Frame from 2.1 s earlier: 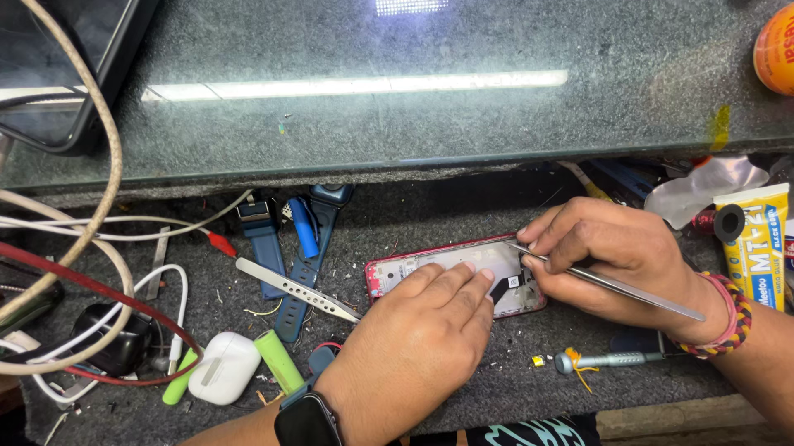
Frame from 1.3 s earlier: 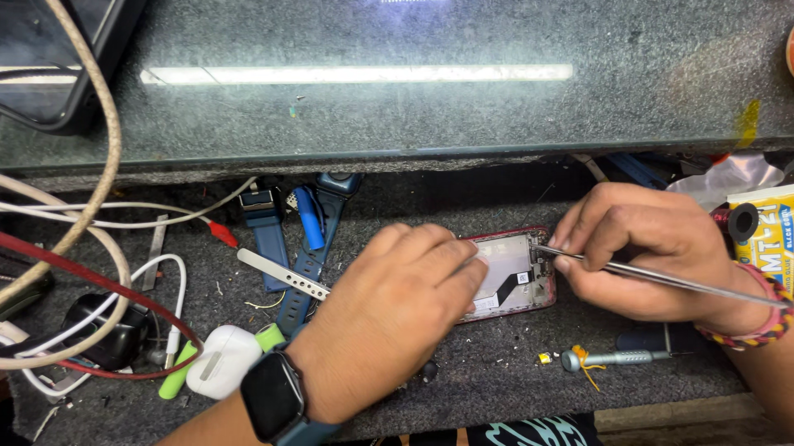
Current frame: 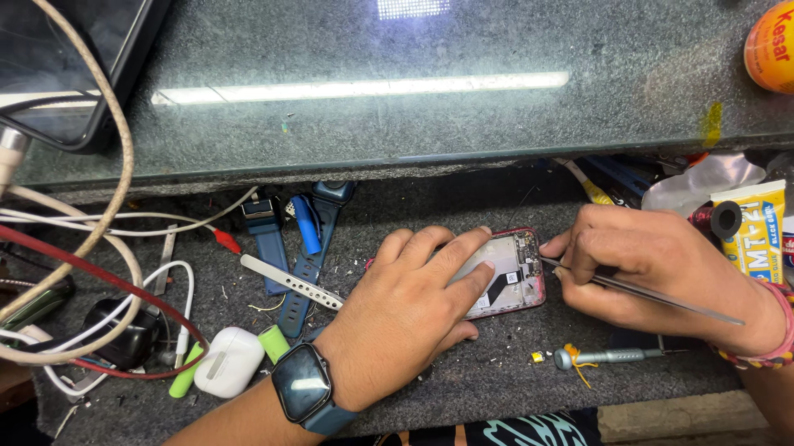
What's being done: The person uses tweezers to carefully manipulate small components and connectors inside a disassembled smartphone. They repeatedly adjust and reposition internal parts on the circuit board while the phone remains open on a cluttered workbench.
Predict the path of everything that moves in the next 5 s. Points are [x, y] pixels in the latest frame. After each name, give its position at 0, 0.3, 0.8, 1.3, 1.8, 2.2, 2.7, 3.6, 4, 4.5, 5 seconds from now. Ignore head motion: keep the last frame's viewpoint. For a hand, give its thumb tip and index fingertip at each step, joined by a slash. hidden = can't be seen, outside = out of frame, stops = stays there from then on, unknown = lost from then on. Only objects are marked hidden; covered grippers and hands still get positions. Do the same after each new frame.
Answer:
plain steel tweezers: [641, 292] [638, 293] [640, 299] [633, 303] [641, 298] [645, 291] [664, 292] [638, 302] [619, 306] [623, 285] [627, 288]
left hand: [472, 340]/[491, 273] [471, 341]/[490, 273] [471, 338]/[491, 271] [469, 339]/[489, 271] [469, 342]/[490, 274] [473, 333]/[486, 265] [476, 335]/[486, 263] [483, 325]/[492, 261] [474, 320]/[481, 260] [464, 327]/[470, 263] [476, 327]/[483, 255]
right hand: [564, 290]/[594, 286] [567, 294]/[591, 286] [569, 301]/[590, 286] [563, 297]/[588, 288] [566, 292]/[593, 282] [572, 288]/[595, 282] [578, 269]/[603, 275] [571, 287]/[582, 278] [565, 284]/[572, 271] [562, 279]/[569, 269] [559, 276]/[584, 275]

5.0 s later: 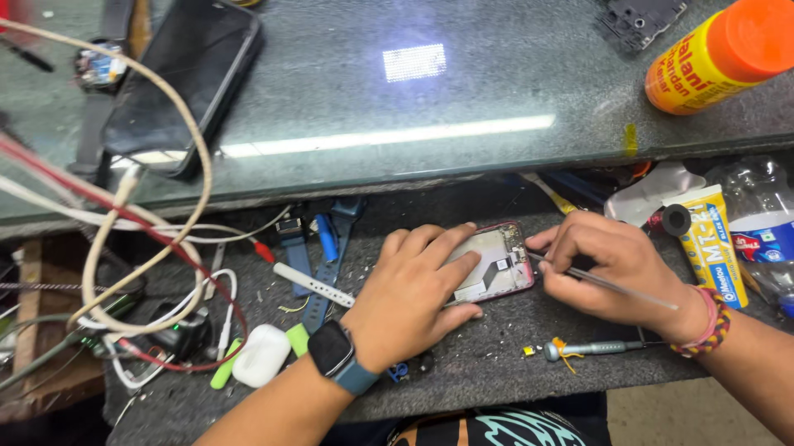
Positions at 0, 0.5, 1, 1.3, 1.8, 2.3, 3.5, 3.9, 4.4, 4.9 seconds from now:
plain steel tweezers: [603, 281] [601, 290] [589, 281] [592, 271] [594, 264] [598, 272] [583, 256] [594, 258] [585, 259] [537, 285]
left hand: [474, 320]/[476, 258] [475, 311]/[479, 250] [473, 306]/[479, 249] [466, 309]/[470, 253] [467, 318]/[469, 259] [475, 312]/[476, 252] [478, 313]/[481, 251] [454, 327]/[462, 267] [405, 283]/[407, 243] [351, 277]/[356, 253]
right hand: [546, 274]/[566, 272] [541, 272]/[564, 269] [530, 258]/[550, 257] [532, 258]/[550, 252] [538, 253]/[554, 257] [534, 254]/[556, 254] [528, 234]/[549, 235] [528, 238]/[546, 240] [519, 246]/[541, 246] [477, 296]/[490, 288]

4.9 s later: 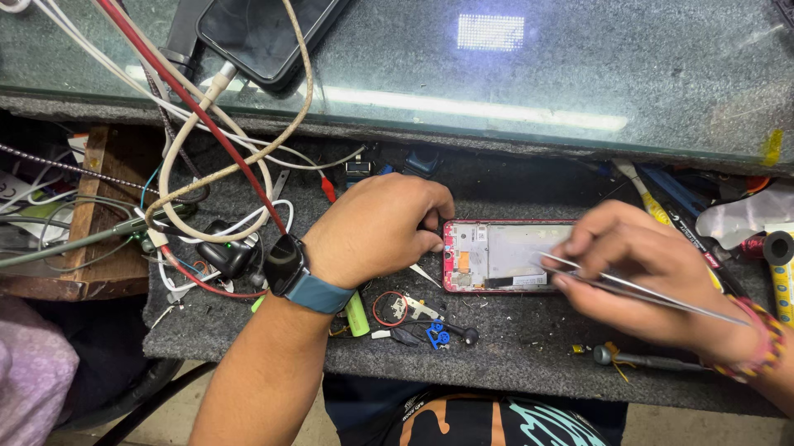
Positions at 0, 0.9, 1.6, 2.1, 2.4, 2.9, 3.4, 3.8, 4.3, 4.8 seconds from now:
plain steel tweezers: [646, 291] [539, 255] [535, 252] [527, 258] [529, 263] [528, 259] [525, 280] [525, 273] stops
right hand: [567, 290]/[587, 283] [487, 250]/[509, 250] [482, 251]/[507, 251] [477, 266]/[498, 255] [480, 271]/[499, 261] [475, 262]/[501, 255] [477, 293]/[492, 282] [481, 288]/[494, 281] [479, 285]/[496, 278] [473, 279]/[495, 272]

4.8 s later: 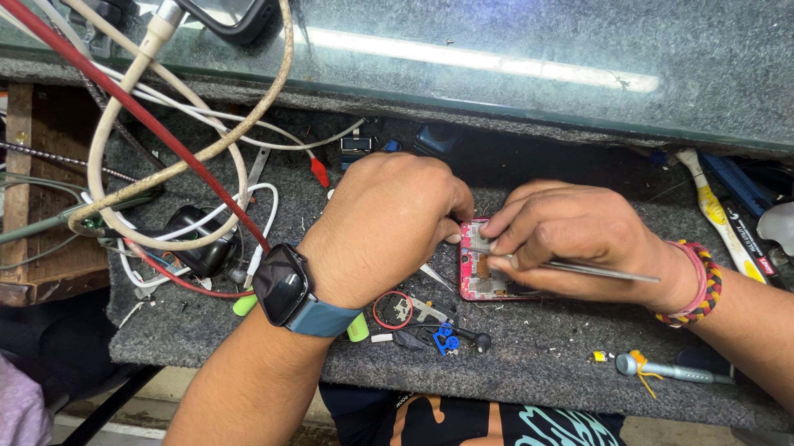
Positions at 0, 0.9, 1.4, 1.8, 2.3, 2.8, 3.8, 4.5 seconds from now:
plain steel tweezers: [564, 265] [566, 257] [556, 294] [548, 300] [548, 304] [547, 315] [546, 319] [547, 311]
left hand: [456, 226]/[461, 217] [454, 272]/[471, 205] [461, 316]/[457, 233] stops
right hand: [499, 273]/[526, 267] [502, 269]/[535, 262] [497, 302]/[518, 295] [490, 308]/[511, 300] [488, 314]/[514, 305] [491, 320]/[511, 311] [500, 323]/[505, 311] [490, 311]/[504, 303]

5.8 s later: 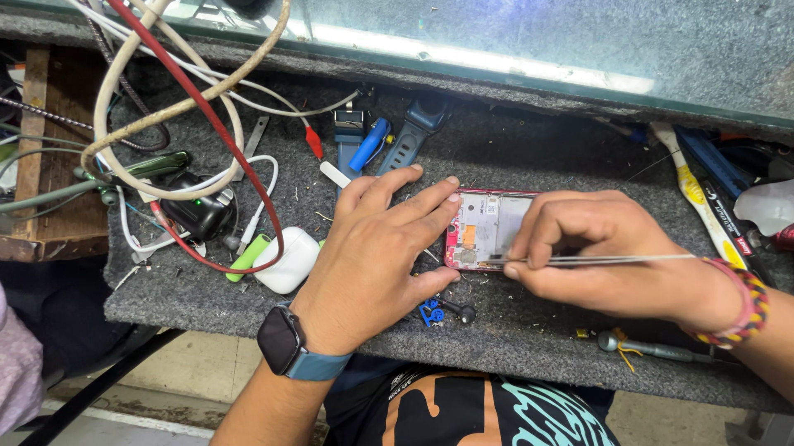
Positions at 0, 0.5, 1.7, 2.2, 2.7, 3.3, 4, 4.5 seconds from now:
plain steel tweezers: [588, 259] [688, 281] [699, 317] [711, 311] [706, 306] [711, 305] [708, 300] [701, 299]
left hand: [450, 280]/[455, 206] [467, 287]/[473, 212] [488, 276]/[495, 192] stops
right hand: [519, 279]/[548, 271] [610, 289]/[636, 291] [617, 308]/[650, 309] [618, 302]/[660, 305] [622, 306]/[655, 307] [618, 304]/[653, 304] [620, 303]/[655, 306] [613, 301]/[649, 303]

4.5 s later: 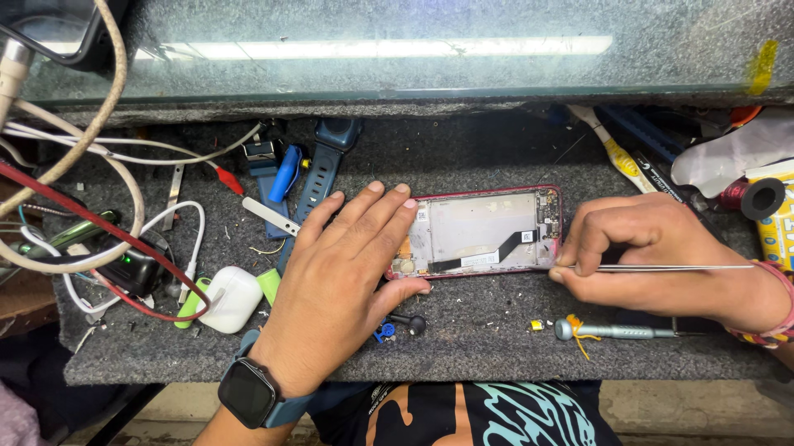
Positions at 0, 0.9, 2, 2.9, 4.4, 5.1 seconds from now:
plain steel tweezers: [648, 268] [646, 278] [576, 323] [560, 274] [560, 302] [688, 203]
left hand: [426, 290]/[411, 205] [425, 290]/[409, 203] [426, 288]/[409, 198] [422, 286]/[407, 196] [493, 310]/[484, 233] [608, 344]/[568, 230]
right hand: [562, 283]/[598, 279] [568, 290]/[600, 281] [593, 344]/[604, 312] [630, 289]/[614, 257] [597, 302]/[586, 275] [617, 205]/[637, 193]

